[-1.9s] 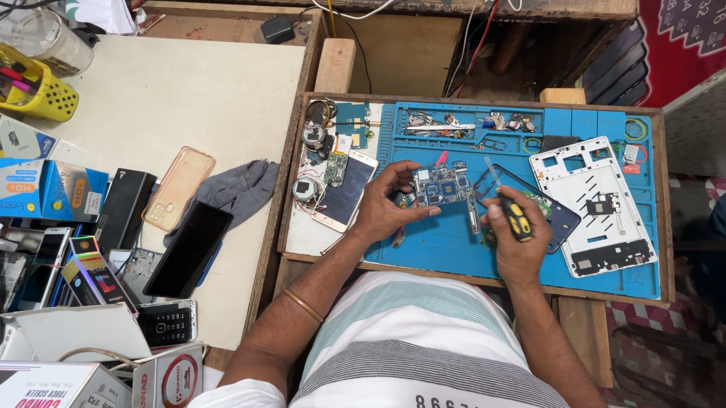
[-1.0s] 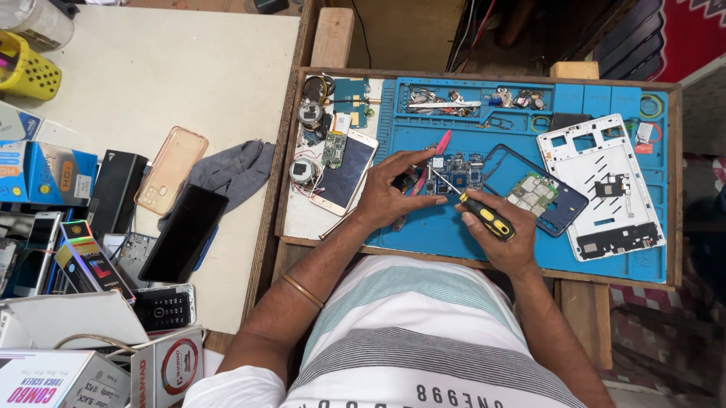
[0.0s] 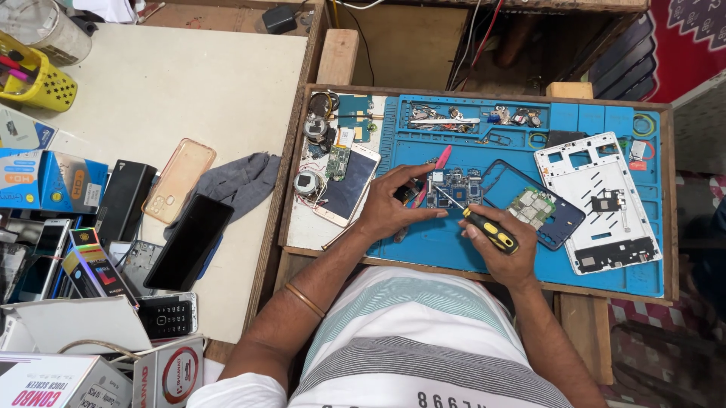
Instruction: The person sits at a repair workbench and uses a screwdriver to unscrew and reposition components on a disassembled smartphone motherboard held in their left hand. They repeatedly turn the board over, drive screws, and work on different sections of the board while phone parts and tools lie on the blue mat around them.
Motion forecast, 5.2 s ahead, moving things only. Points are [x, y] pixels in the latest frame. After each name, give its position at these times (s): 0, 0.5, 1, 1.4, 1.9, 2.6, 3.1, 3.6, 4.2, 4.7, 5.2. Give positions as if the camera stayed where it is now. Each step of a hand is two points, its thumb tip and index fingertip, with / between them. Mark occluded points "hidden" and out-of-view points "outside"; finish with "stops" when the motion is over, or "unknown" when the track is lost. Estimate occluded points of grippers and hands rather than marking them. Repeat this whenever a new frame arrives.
yellow and black screwdriver: [480, 222] [481, 221] [480, 226] [517, 201] [500, 209] [505, 206] [502, 207] [494, 211] [499, 208] stops
left hand: [441, 219]/[435, 168] [442, 219]/[438, 168] [442, 216]/[436, 165] [439, 209]/[427, 161] [440, 211]/[428, 161] [435, 198]/[430, 160] [420, 177]/[427, 164] [416, 174]/[421, 167] [425, 184]/[425, 164] [440, 212]/[428, 161] [441, 212]/[429, 161]
right hand: [470, 229]/[471, 206] [471, 228]/[472, 207] [473, 233]/[472, 214] [505, 204]/[511, 187] [480, 214]/[489, 191] [484, 213]/[494, 191] [482, 214]/[493, 192] [473, 221]/[483, 195] [478, 216]/[489, 193] stops

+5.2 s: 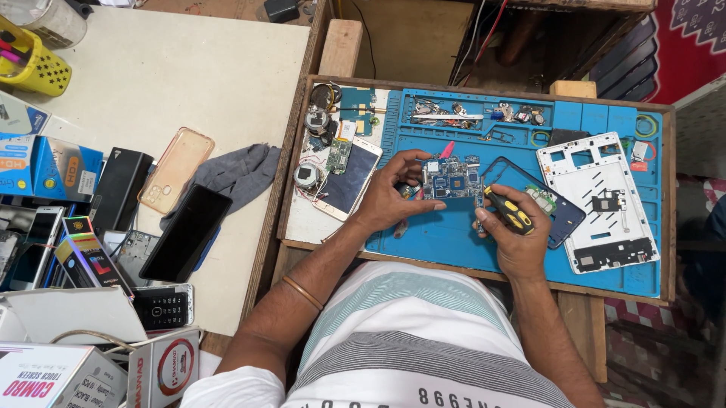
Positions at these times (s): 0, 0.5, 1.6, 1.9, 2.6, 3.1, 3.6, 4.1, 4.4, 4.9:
yellow and black screwdriver: [503, 205] [503, 206] [503, 205] [503, 205] [502, 205] [504, 203] [509, 211] [518, 211] [519, 206] [483, 219]
right hand: [481, 213]/[492, 189] [480, 214]/[491, 189] [481, 214]/[492, 189] [482, 214]/[492, 188] [480, 214]/[491, 189] [487, 208]/[497, 188] [500, 212]/[503, 198] [509, 210]/[511, 197] [508, 204]/[512, 192] [474, 223]/[479, 204]

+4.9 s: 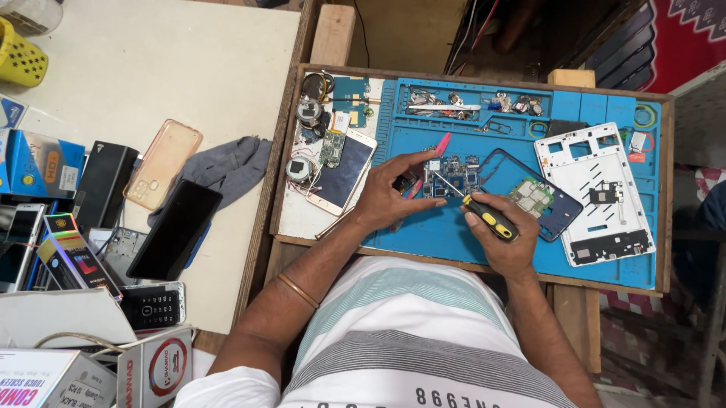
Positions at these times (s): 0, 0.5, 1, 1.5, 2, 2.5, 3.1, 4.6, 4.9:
blue L-shaped motherboard: [455, 180] [454, 182] [453, 182] [443, 167] [440, 169] [444, 169] [451, 163] [461, 173] [457, 166]
yellow and black screwdriver: [479, 211] [473, 212] [473, 211] [510, 199] [525, 190] [493, 193] [502, 186] [481, 214] [509, 202]
left hand: [439, 207]/[434, 153] [439, 208]/[436, 155] [438, 208]/[435, 154] [432, 194]/[418, 146] [429, 194]/[414, 147] [434, 197]/[416, 148] [440, 196]/[426, 142] [443, 204]/[437, 146] [438, 198]/[428, 141]
right hand: [469, 216]/[474, 196] [463, 218]/[468, 197] [465, 218]/[467, 198] [501, 199]/[508, 184] [515, 189]/[523, 174] [478, 201]/[489, 180] [484, 193]/[495, 172] [475, 217]/[477, 199] [502, 201]/[506, 185]

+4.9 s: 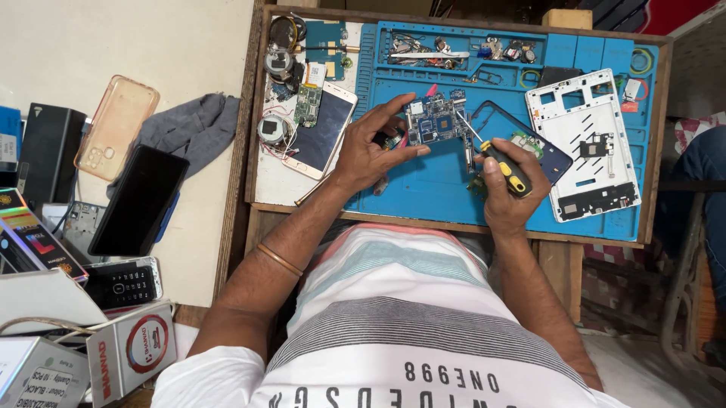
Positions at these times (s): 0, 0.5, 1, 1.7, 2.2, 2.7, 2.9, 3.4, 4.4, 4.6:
yellow and black screwdriver: [497, 160] [505, 146] [488, 153] [487, 154] [491, 156] [494, 157] [493, 156] [492, 156] stops
left hand: [424, 158]/[413, 96] [420, 160]/[410, 99] [421, 164]/[411, 102] stops
right hand: [490, 159]/[495, 142] [495, 148]/[504, 132] [472, 157]/[483, 142] [474, 158]/[484, 142] [478, 159]/[486, 141] [484, 162]/[487, 142] [482, 160]/[489, 142] [478, 159]/[488, 142] stops

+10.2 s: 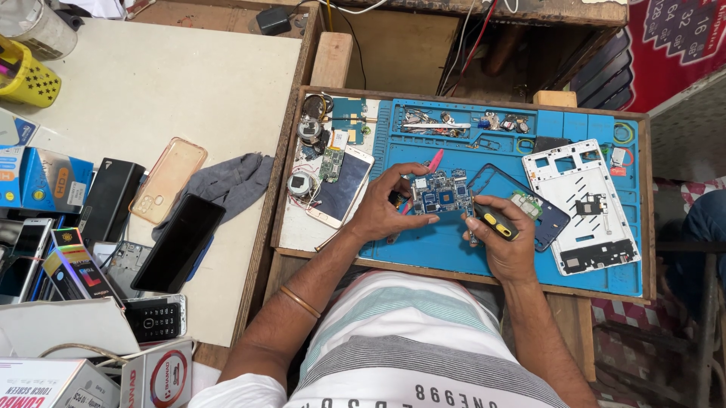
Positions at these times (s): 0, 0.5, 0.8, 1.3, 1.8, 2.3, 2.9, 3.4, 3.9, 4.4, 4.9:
left hand: [433, 223]/[425, 173] [432, 222]/[425, 174] [432, 222]/[425, 174] [433, 219]/[423, 169] [432, 220]/[421, 172] [432, 222]/[425, 172] [432, 221]/[425, 172] [433, 221]/[425, 173] [438, 222]/[428, 166] outside unknown

